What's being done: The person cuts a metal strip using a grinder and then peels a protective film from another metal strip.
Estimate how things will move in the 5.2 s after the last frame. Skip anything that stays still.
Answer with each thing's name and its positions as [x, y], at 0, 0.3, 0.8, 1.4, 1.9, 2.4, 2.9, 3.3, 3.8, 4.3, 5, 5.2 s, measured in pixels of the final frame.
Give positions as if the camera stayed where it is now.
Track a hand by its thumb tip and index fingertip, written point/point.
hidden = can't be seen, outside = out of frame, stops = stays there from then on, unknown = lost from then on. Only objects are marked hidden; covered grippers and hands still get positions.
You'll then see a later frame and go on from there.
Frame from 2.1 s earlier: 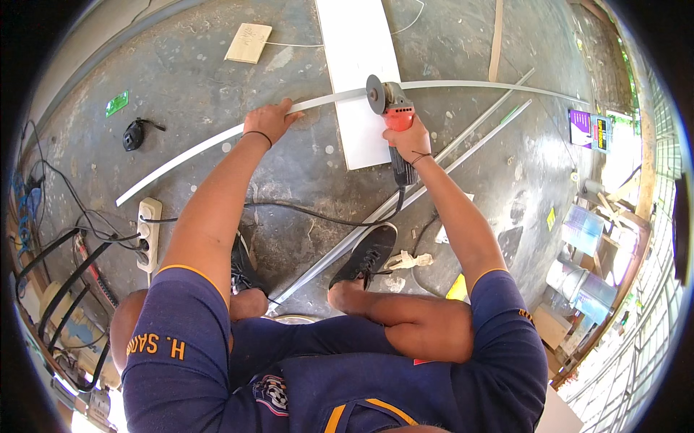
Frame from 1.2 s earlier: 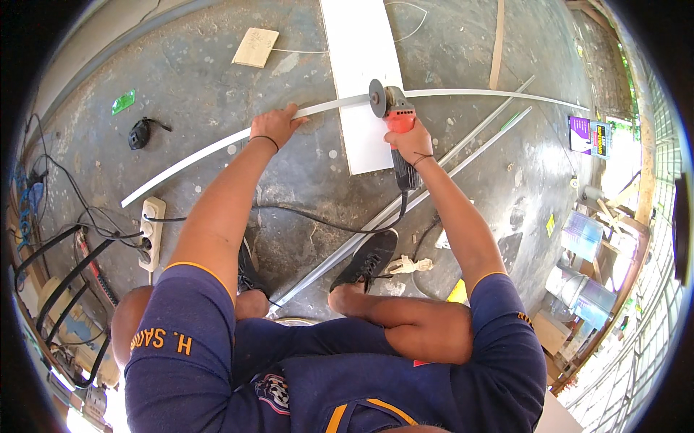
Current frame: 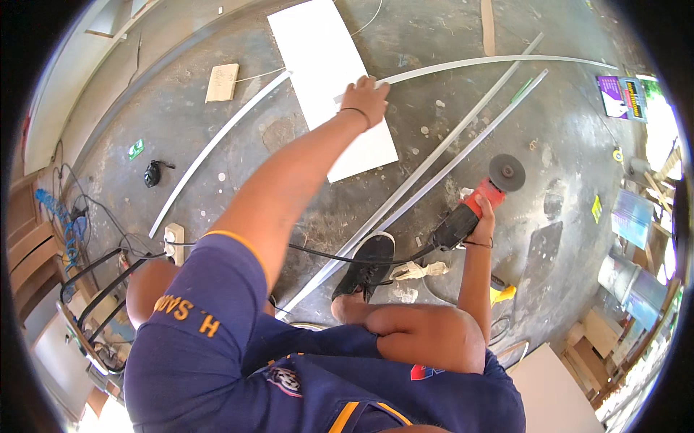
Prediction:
red and black angle grinder: [480, 202] [477, 203] [481, 210] [475, 212] [472, 214] [478, 224] [481, 226] [479, 223] [475, 213] [464, 195] [440, 217] [434, 213]
medium silver metal strip: [488, 60] [499, 68] [467, 80] [457, 78] [459, 83] [460, 107] [460, 107] [458, 97] [453, 108] [453, 108] [431, 102] [428, 101]
left hand: [381, 98]/[384, 83] [373, 104]/[379, 91] [363, 117]/[370, 110] [342, 121]/[348, 110] [342, 133]/[343, 118] [375, 157]/[366, 147] [373, 159]/[364, 146] [345, 142]/[346, 132] [408, 224]/[395, 215] [410, 224]/[397, 209] [376, 121]/[368, 116] [375, 122]/[368, 114]
right hand: [479, 196]/[474, 193] [478, 192]/[476, 200] [483, 205]/[475, 201] [474, 210]/[467, 205] [472, 211]/[464, 205] [484, 220]/[469, 217] [487, 221]/[474, 215] [484, 219]/[475, 212] [481, 210]/[471, 203] [470, 191]/[459, 184] [442, 217]/[427, 212] [435, 213]/[421, 212]

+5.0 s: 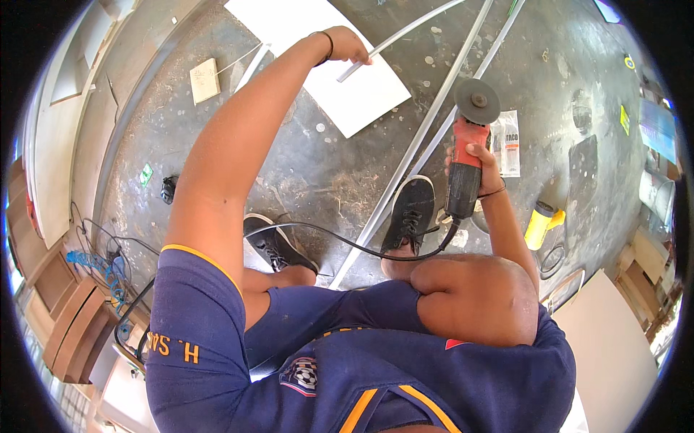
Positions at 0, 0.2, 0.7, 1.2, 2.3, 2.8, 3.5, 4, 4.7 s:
red and black angle grinder: [470, 146] [462, 144] [410, 143] [389, 144] stops
medium silver metal strip: [418, 23] [413, 23] [420, 24] [428, 31] [436, 30] [434, 24] [435, 32] [432, 26] [424, 13]
left hand: [371, 64]/[362, 62] [369, 65]/[361, 60] [384, 56]/[376, 51] [389, 69]/[375, 60] [388, 66]/[376, 64] [386, 68]/[378, 61] [390, 68]/[376, 65] [387, 63]/[378, 58] [368, 52]/[366, 49]
right hand: [471, 145]/[455, 144] [463, 144]/[448, 145] [410, 146]/[400, 153] [391, 149]/[381, 153] [389, 150]/[381, 156] [387, 152]/[379, 159] [395, 151]/[384, 156] stops

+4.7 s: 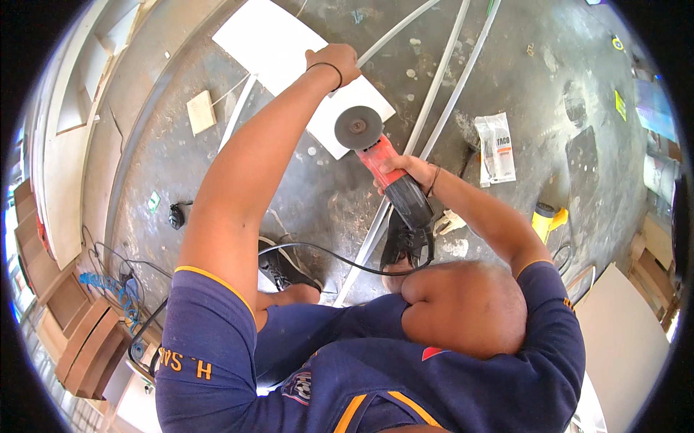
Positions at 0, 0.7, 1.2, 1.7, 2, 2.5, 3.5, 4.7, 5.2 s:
red and black angle grinder: [382, 162] [456, 129] [488, 137] [530, 142] [523, 159] [517, 152] [501, 168] [515, 167] [515, 167]
short silver metal strip: [233, 117] [233, 117] [233, 117] [233, 117] [233, 117] [233, 117] [233, 117] [239, 127] [219, 121]
medium silver metal strip: [399, 27] outside stops
left hand: [350, 73]/[349, 70] [417, 180]/[406, 181] [443, 194]/[422, 191] [422, 208]/[414, 208] [429, 226]/[420, 226] [427, 230]/[418, 230] [386, 216]/[385, 211] [245, 126]/[247, 120] [228, 117]/[221, 108]
right hand: [383, 168]/[376, 176] [465, 123]/[445, 119] [482, 124]/[466, 120] [530, 136]/[513, 129] [524, 153]/[507, 145] [500, 150]/[495, 152] [470, 182]/[490, 175] [396, 194]/[391, 194] [400, 175]/[389, 173]

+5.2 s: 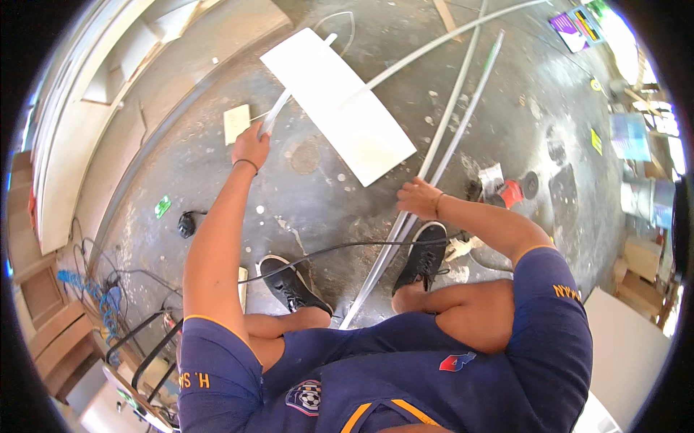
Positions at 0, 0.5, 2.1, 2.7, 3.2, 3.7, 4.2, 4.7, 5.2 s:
short silver metal strip: [261, 133] [243, 123] stops
medium silver metal strip: [445, 38] [445, 38] [445, 38] [445, 38] [445, 38] [438, 23] outside hidden [590, 112]
pair of long silver metal strips: [429, 173] [429, 173] [431, 156] [420, 185] [436, 190] [464, 178] [516, 123] [530, 64] [434, 130]
left hand: [268, 132]/[261, 124] [321, 159]/[312, 143] [388, 254]/[379, 253] [393, 243]/[382, 240] [390, 241]/[380, 243] [397, 274]/[403, 271] [440, 242]/[425, 245] [480, 193]/[454, 193] [423, 162]/[404, 168]
right hand: [414, 208]/[404, 206] [433, 146]/[426, 142] [420, 144]/[434, 151] [426, 145]/[433, 157] [454, 118]/[458, 125] [496, 89]/[496, 96] [547, 31]/[549, 37] unknown

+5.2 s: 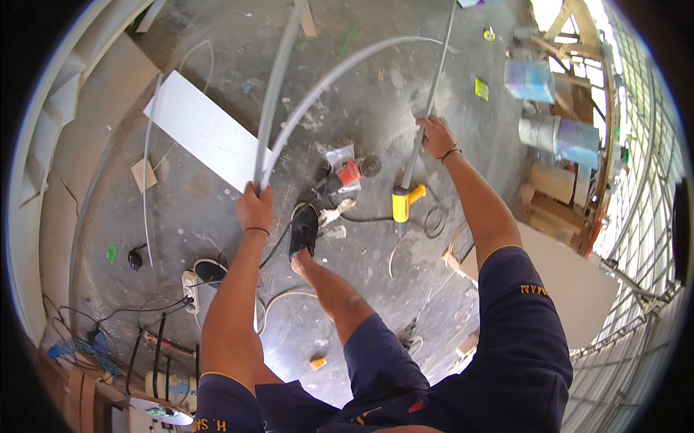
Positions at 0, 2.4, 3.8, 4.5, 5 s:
medium silver metal strip: [433, 92] [435, 39] stops
pair of long silver metal strips: [265, 168] hidden [156, 333] outside [559, 322]

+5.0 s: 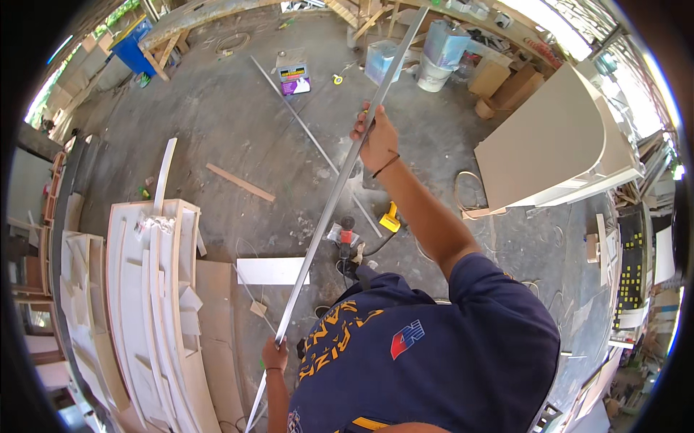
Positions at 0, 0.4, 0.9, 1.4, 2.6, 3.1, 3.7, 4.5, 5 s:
pair of long silver metal strips: [322, 225] [332, 214] [328, 248] [330, 260] [323, 107] [335, 102] [345, 100] [343, 100] [343, 86]
left hand: [286, 338]/[278, 343] [319, 255]/[312, 261] [327, 260]/[319, 260] [317, 280]/[307, 285] [318, 108]/[323, 114] [331, 104]/[337, 119] [351, 110]/[343, 119] [348, 112]/[342, 123] [348, 93]/[343, 99]
right hand: [382, 107]/[366, 106] [376, 136]/[355, 135] [377, 150]/[364, 150] [415, 106]/[400, 108] [343, 58]/[338, 65] [358, 57]/[354, 63] [370, 59]/[370, 58] [370, 56]/[372, 52] [363, 47]/[358, 44]

